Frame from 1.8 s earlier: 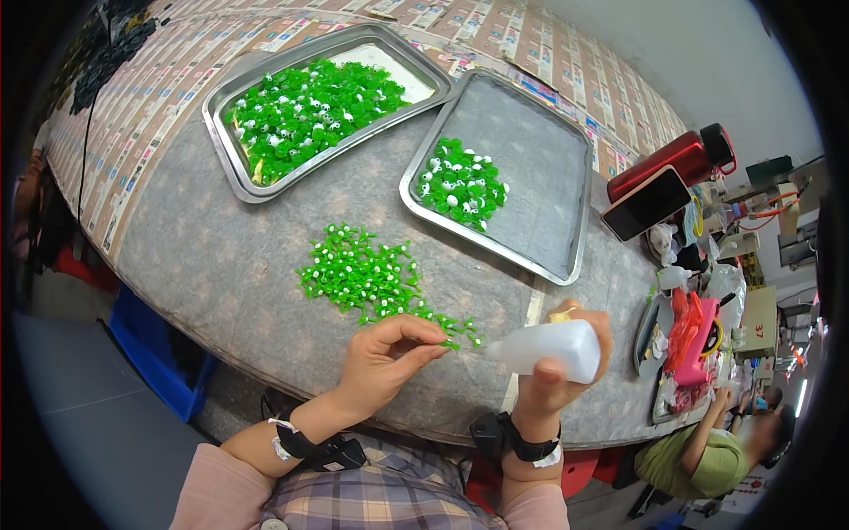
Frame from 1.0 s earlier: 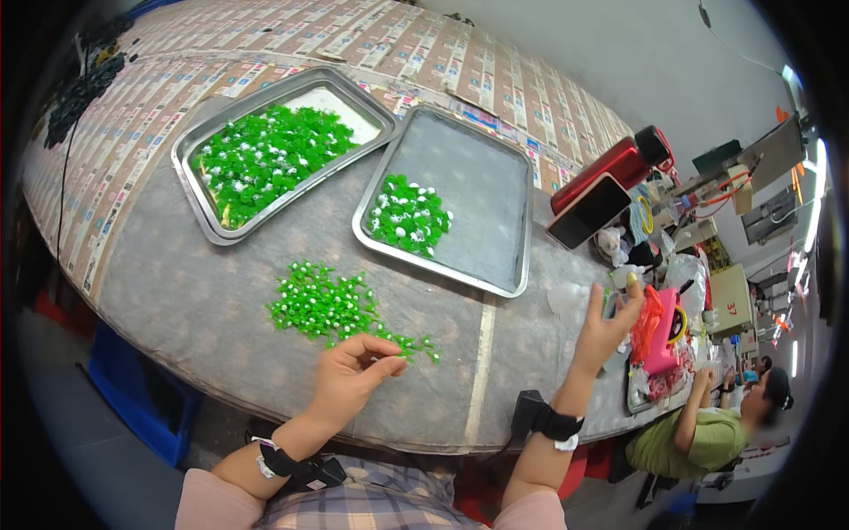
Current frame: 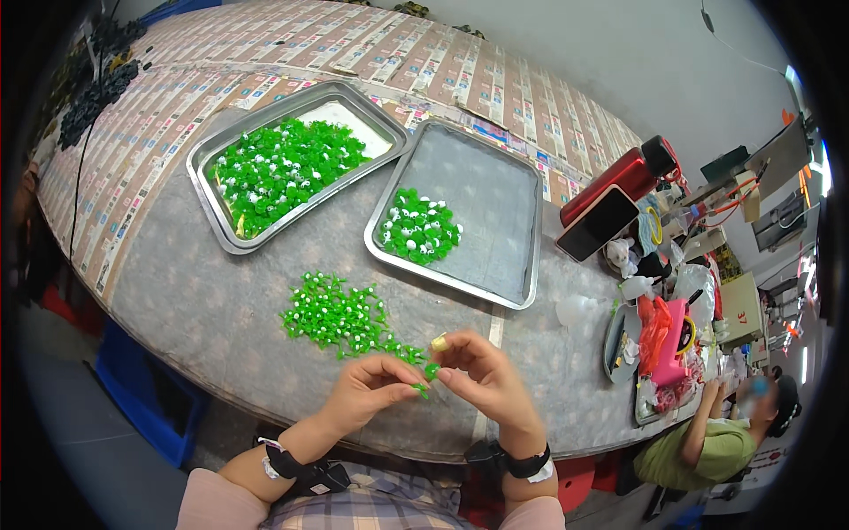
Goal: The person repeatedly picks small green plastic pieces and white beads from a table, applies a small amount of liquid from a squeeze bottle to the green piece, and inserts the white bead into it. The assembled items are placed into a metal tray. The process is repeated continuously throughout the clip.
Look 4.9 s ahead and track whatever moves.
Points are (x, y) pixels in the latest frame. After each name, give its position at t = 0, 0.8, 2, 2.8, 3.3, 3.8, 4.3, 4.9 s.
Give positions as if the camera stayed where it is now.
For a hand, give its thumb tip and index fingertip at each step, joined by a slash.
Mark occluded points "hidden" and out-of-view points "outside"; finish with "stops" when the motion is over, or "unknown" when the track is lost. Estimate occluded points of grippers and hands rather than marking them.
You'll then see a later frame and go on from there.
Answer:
small green plastic stem piece: (422, 390) (417, 387) (402, 371) (416, 375) (424, 380) (428, 389) (427, 396) hidden
white bead with green cap: (432, 371) (426, 374) hidden (443, 381) (436, 382) (438, 387) (436, 395) hidden
left hand: (413, 390)/(414, 383) (408, 387)/(411, 379) (391, 370)/(392, 364) (408, 379)/(408, 369) (415, 383)/(416, 375) (421, 394)/(420, 384) (419, 396)/(417, 392) (378, 323)/(382, 308)
right hand: (442, 373)/(438, 346) (431, 382)/(430, 368) (436, 395)/(434, 377) (446, 391)/(456, 374) (439, 391)/(445, 375) (442, 393)/(441, 374) (443, 399)/(437, 382) (450, 372)/(456, 361)

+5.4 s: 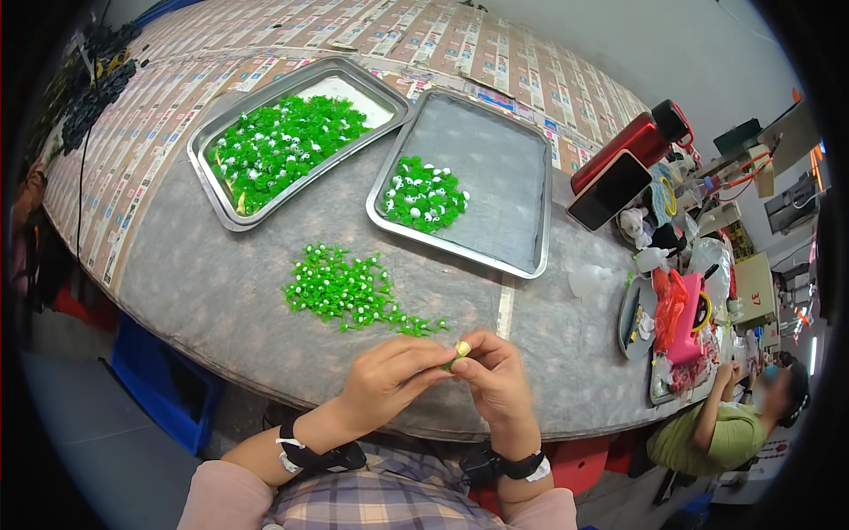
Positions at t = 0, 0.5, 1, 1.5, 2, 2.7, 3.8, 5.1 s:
translucent white squeeze bottle: (588, 281) (588, 281) (612, 310) (522, 359) (511, 352) (529, 353) (601, 263) (585, 281)
small green plastic stem piece: (450, 364) (433, 349) (429, 352) (431, 351) (432, 350) (433, 348) (427, 341) (431, 360)
left hand: (443, 373)/(448, 351) (423, 347)/(432, 340) (421, 351)/(424, 346) (422, 352)/(422, 345) (422, 350)/(424, 345) (422, 351)/(425, 345) (419, 346)/(420, 335) (418, 354)/(423, 347)
right hand: (456, 362)/(459, 354) (591, 288)/(610, 277) (618, 332)/(623, 294) (484, 387)/(540, 327) (467, 377)/(521, 325) (506, 379)/(542, 328) (596, 274)/(610, 261) (453, 330)/(452, 308)

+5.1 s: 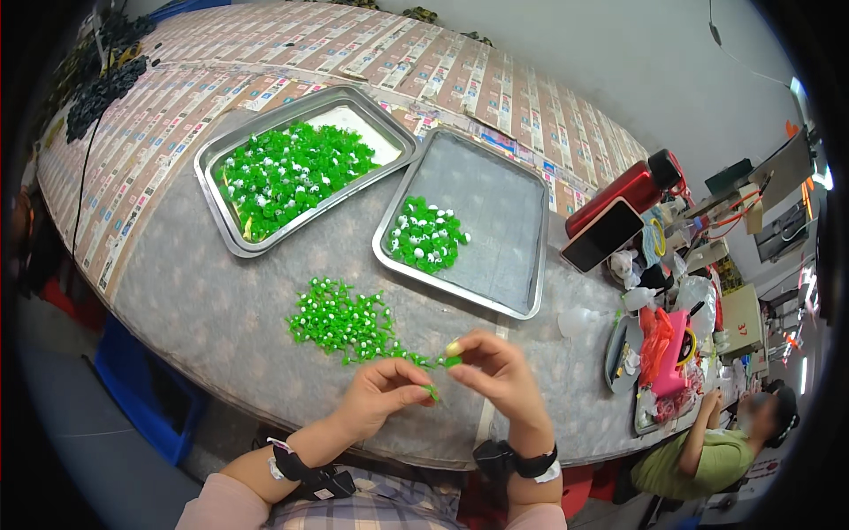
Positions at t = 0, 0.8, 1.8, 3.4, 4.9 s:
translucent white squeeze bottle: (576, 323) (576, 323) (576, 323) (580, 317) (514, 381)
small green plastic stem piece: (432, 394) (424, 375) (425, 375) hidden hidden
white bead with green cap: (451, 360) (440, 375) (434, 373) hidden hidden
left hand: (420, 388)/(425, 381) (412, 373)/(416, 366) (418, 378)/(420, 372) (443, 367)/(442, 359) (424, 373)/(429, 371)
right hand: (455, 367)/(455, 347) (439, 385)/(440, 365) (439, 378)/(439, 360) (572, 314)/(597, 313) (489, 398)/(523, 362)

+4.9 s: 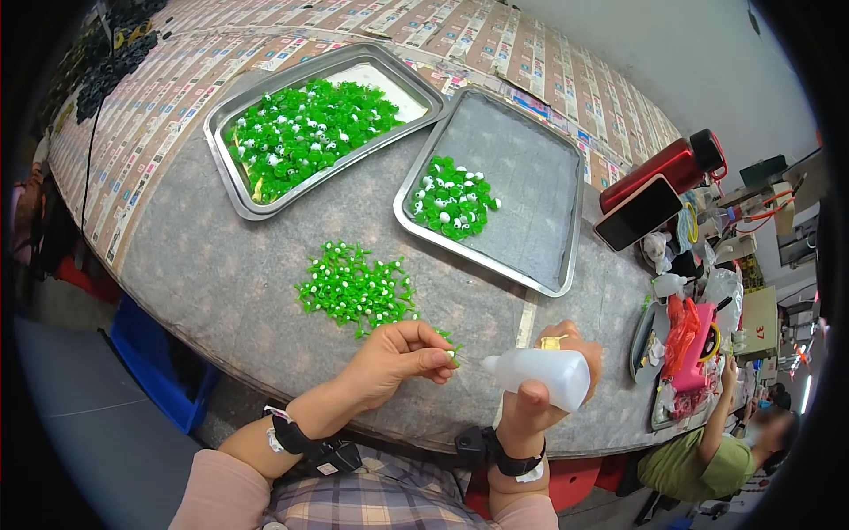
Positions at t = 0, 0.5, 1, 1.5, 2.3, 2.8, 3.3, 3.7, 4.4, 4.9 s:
translucent white squeeze bottle: (544, 374) (550, 371) (551, 371) (546, 368) (619, 308) stops
small green plastic stem piece: (452, 355) (453, 352) (453, 350) (450, 350) (445, 346) (450, 341) (448, 354) (439, 352) (435, 344) (436, 339)
white bead with green cap: (495, 204) (495, 204) (495, 204) (495, 204) (495, 204) (501, 204) (455, 341) stops
right hand: (515, 392)/(553, 349) (526, 388)/(564, 346) (527, 391)/(560, 346) (526, 382)/(556, 344) (638, 301)/(666, 297) (504, 214)/(506, 199) (459, 350)/(460, 324) (460, 347)/(455, 328) (453, 347)/(455, 328) (456, 349)/(463, 332)

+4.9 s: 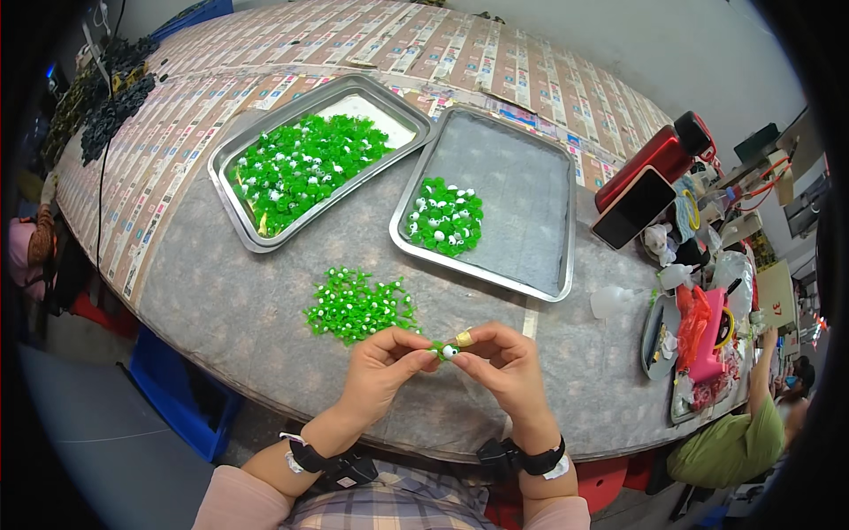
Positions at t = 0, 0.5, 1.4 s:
left hand: (426, 354)/(427, 345) (436, 364)/(430, 355) (312, 216)/(326, 206)

